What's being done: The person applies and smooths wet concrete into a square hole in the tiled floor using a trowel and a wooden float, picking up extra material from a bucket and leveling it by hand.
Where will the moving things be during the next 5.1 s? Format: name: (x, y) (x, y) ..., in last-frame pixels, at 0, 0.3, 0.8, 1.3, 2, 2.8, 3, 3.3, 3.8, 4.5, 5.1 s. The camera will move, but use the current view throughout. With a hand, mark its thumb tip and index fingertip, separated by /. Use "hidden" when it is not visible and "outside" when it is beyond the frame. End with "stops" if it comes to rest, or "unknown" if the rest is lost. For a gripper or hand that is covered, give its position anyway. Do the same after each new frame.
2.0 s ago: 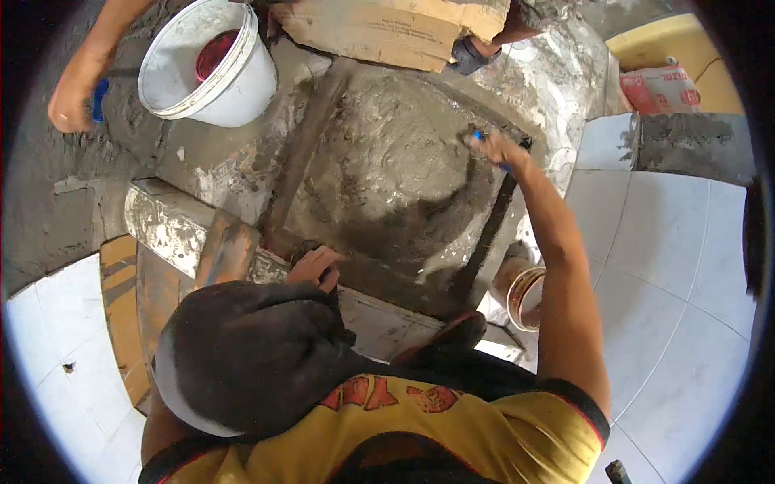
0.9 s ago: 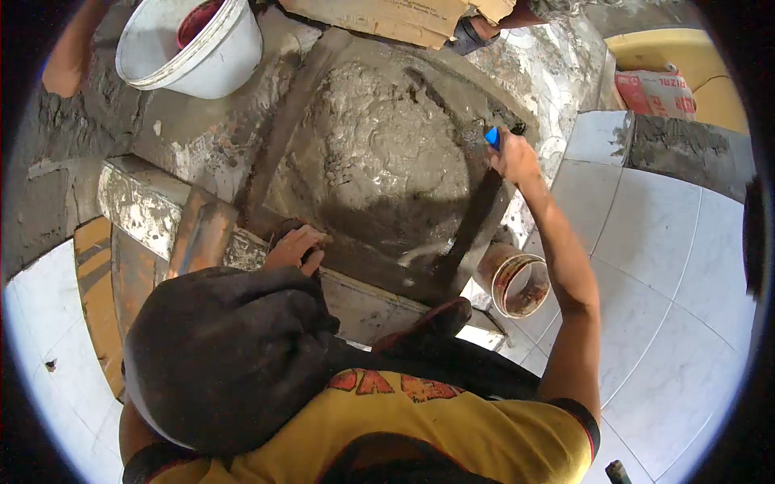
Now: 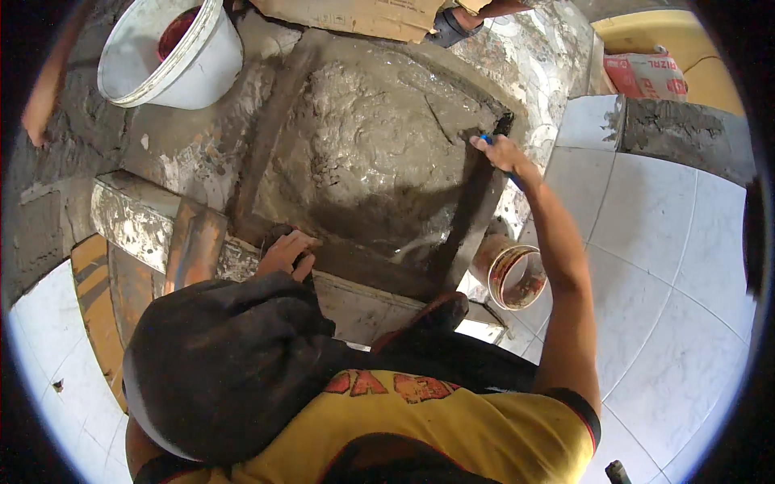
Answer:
pointed trowel with blue handle: (476, 134) (454, 113) (429, 89) (456, 100) (425, 77) (442, 85) (406, 64) (407, 74) (432, 91) (458, 114) (420, 86)
left hand: (309, 258)/(313, 243) (312, 256)/(316, 241) (259, 303)/(251, 304) (187, 441)/(177, 407) (366, 458)/(374, 404) (359, 461)/(364, 416) (366, 460)/(365, 412) (379, 457)/(365, 406) (369, 478)/(379, 430) (359, 455)/(361, 402) (371, 476)/(377, 423)
right hand: (476, 137)/(492, 128) (460, 122)/(478, 121) (429, 105)/(442, 108) (456, 113)/(475, 109) (422, 86)/(446, 83) (442, 99)/(468, 104) (403, 73)/(427, 74) (410, 87)/(434, 101) (436, 103)/(450, 104) (456, 122)/(476, 139) (417, 100)/(442, 105)

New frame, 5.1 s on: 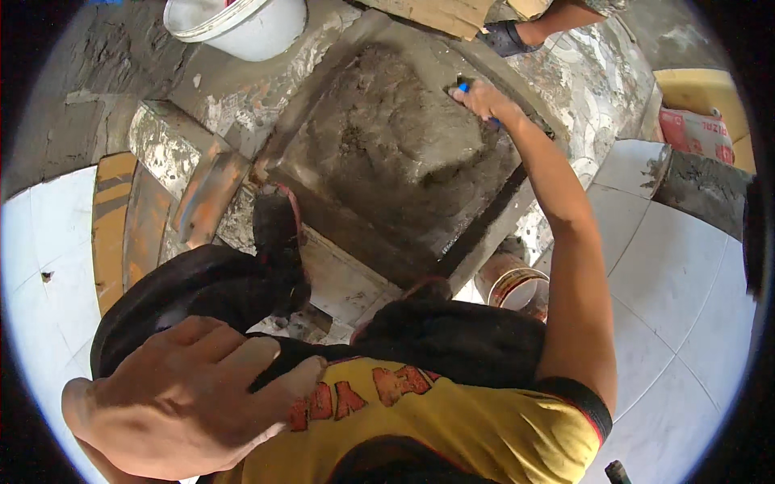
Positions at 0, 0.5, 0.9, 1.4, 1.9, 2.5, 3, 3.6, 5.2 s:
pointed trowel with blue handle: (455, 83) (498, 120) (419, 68) (501, 104) (507, 119) (516, 173) (475, 184) (440, 159) (465, 185)
rectangular orange plastering float: (208, 194) (208, 194) (208, 194) (208, 194) (208, 194) (208, 195) (214, 146) (397, 111) (362, 121)
left hand: (278, 429)/(301, 372) (280, 410)/(303, 352) (290, 421)/(334, 371) (299, 431)/(302, 367) (284, 398)/(290, 337) (192, 197)/(188, 176) (203, 180)/(202, 159) (393, 139)/(403, 104) (374, 130)/(380, 101)
right hand: (449, 96)/(474, 107) (498, 132)/(512, 124) (417, 78)/(442, 82) (501, 112)/(522, 111) (494, 128)/(512, 130) (511, 190)/(521, 193) (473, 214)/(481, 219) (417, 186)/(427, 195) (470, 235)/(475, 224)

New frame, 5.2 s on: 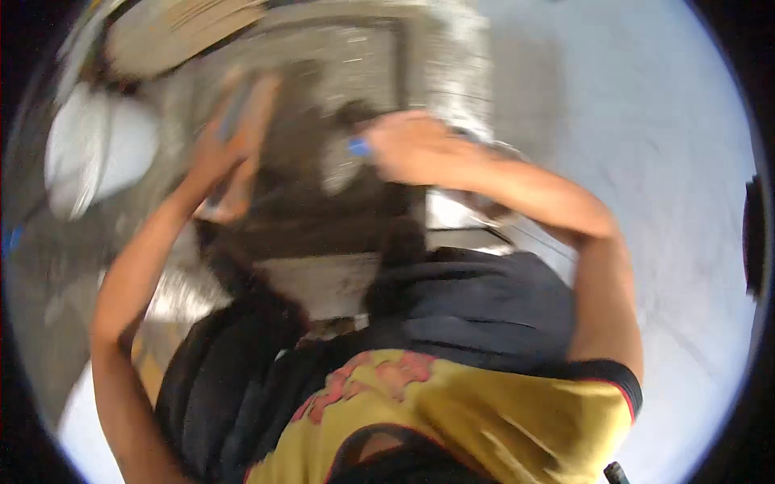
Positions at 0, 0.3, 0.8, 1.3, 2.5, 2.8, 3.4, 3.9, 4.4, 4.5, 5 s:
pointed trowel with blue handle: (352, 123) (344, 119) (367, 119) (306, 211) (364, 104) (361, 43) (306, 31) (328, 38) (325, 24) (324, 24) (330, 19)
rectangular orange plastering float: (236, 143) (261, 126) (233, 156) (241, 171) (188, 193) (224, 151) (157, 99) (152, 125) (153, 145) (159, 150) (161, 175)
left hand: (250, 142)/(241, 115) (279, 134)/(265, 120) (240, 130)/(236, 134) (236, 161)/(260, 159) (174, 182)/(190, 175) (209, 149)/(212, 145) (122, 103)/(117, 86) (123, 121)/(118, 112) (149, 148)/(142, 130) (156, 163)/(151, 143) (166, 184)/(158, 165)
right hand: (391, 162)/(389, 149) (391, 132)/(387, 123) (412, 141)/(411, 120) (341, 248)/(329, 219) (384, 111)/(392, 97) (382, 64)/(397, 51) (324, 29)/(325, 17) (345, 41)/(347, 25) (346, 19)/(348, 4) stops

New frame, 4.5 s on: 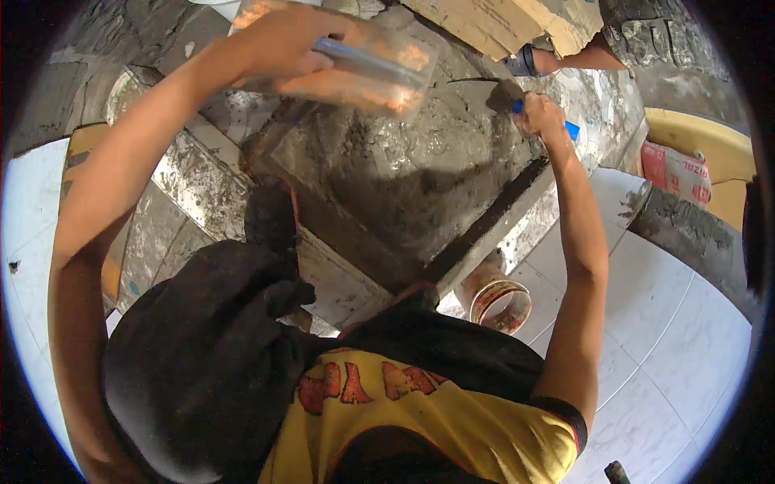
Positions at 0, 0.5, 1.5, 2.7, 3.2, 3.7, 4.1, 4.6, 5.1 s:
pointed trowel with blue handle: (504, 100) (505, 97) (500, 89) (602, 32) (522, 157) (490, 212) (460, 204) (493, 188) (478, 176)
rectangular orange plastering float: (337, 56) (309, 75) (325, 88) (350, 96) (380, 65) (387, 75) (362, 101) (421, 136) (535, 147)
left hand: (323, 63)/(337, 41) (302, 87)/(313, 62) (319, 103)/(323, 83) (341, 112)/(360, 92) (376, 98)/(358, 51) (393, 92)/(381, 68) (388, 86)/(396, 102) (431, 123)/(414, 122) (569, 130)/(568, 103)
right hand: (521, 116)/(530, 105) (520, 107)/(526, 97) (516, 100)/(518, 86) (608, 58)/(622, 44) (519, 185)/(525, 192) (490, 233)/(494, 238) (467, 239)/(484, 215) (493, 206)/(503, 199) (479, 201)/(484, 201)

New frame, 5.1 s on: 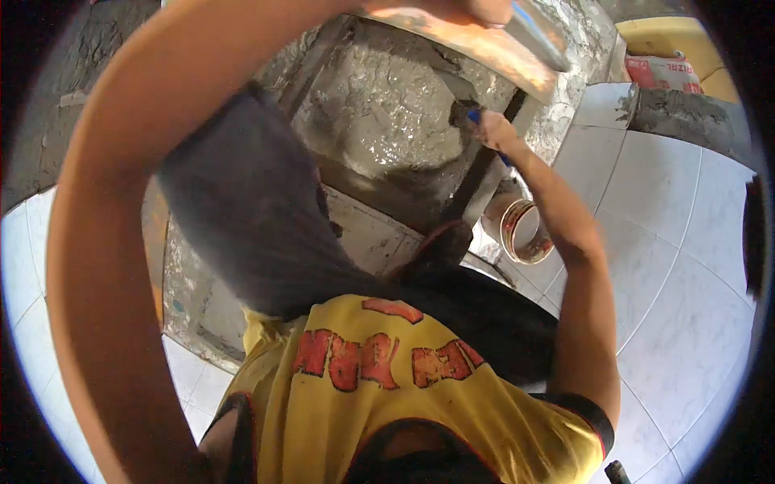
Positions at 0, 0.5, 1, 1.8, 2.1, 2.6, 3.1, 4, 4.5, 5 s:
pointed trowel with blue handle: (465, 109) (433, 122) (413, 120) (447, 142) (397, 125) (419, 136) (456, 139) (395, 130) (432, 158) (454, 146)
rectangular orange plastering float: (472, 39) (537, 33) (521, 20) (513, 26) (528, 26) (527, 34) (492, 19) (528, 47) (530, 43) (508, 35)
left hand: (489, 15)/(483, 0) outside outside outside outside outside outside outside outside outside
right hand: (474, 131)/(479, 130) (434, 132)/(449, 128) (424, 136)/(434, 130) (459, 158)/(468, 154) (410, 140)/(426, 140) (427, 145)/(443, 143) (467, 164)/(473, 152) (399, 146)/(419, 147) (440, 179)/(445, 174) (461, 162)/(473, 166)

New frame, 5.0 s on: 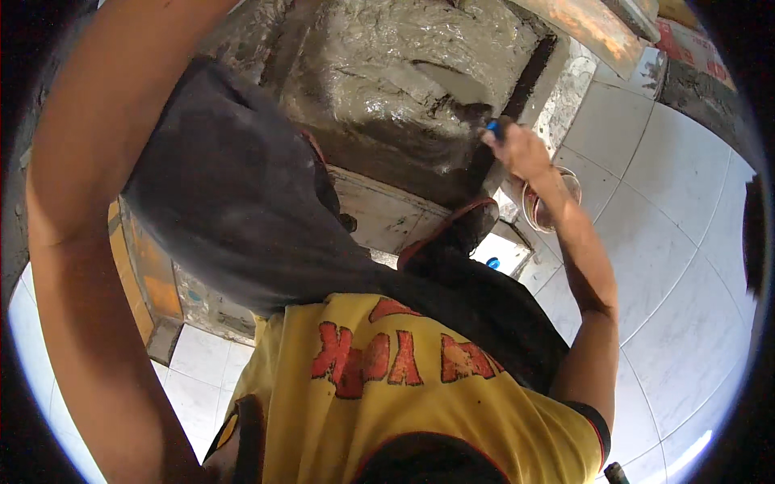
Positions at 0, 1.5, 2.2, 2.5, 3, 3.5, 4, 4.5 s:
pointed trowel with blue handle: (480, 111) (406, 33) (440, 95) (342, 59) (362, 46) (393, 58) (352, 17) (328, 81)
rectangular orange plastering float: (587, 24) outside outside outside outside outside outside outside
right hand: (488, 132)/(500, 133) (410, 51)/(422, 54) (451, 107)/(468, 109) (350, 74)/(371, 67) (367, 43)/(361, 66) (400, 63)/(385, 79) (356, 9)/(343, 29) (338, 72)/(323, 98)

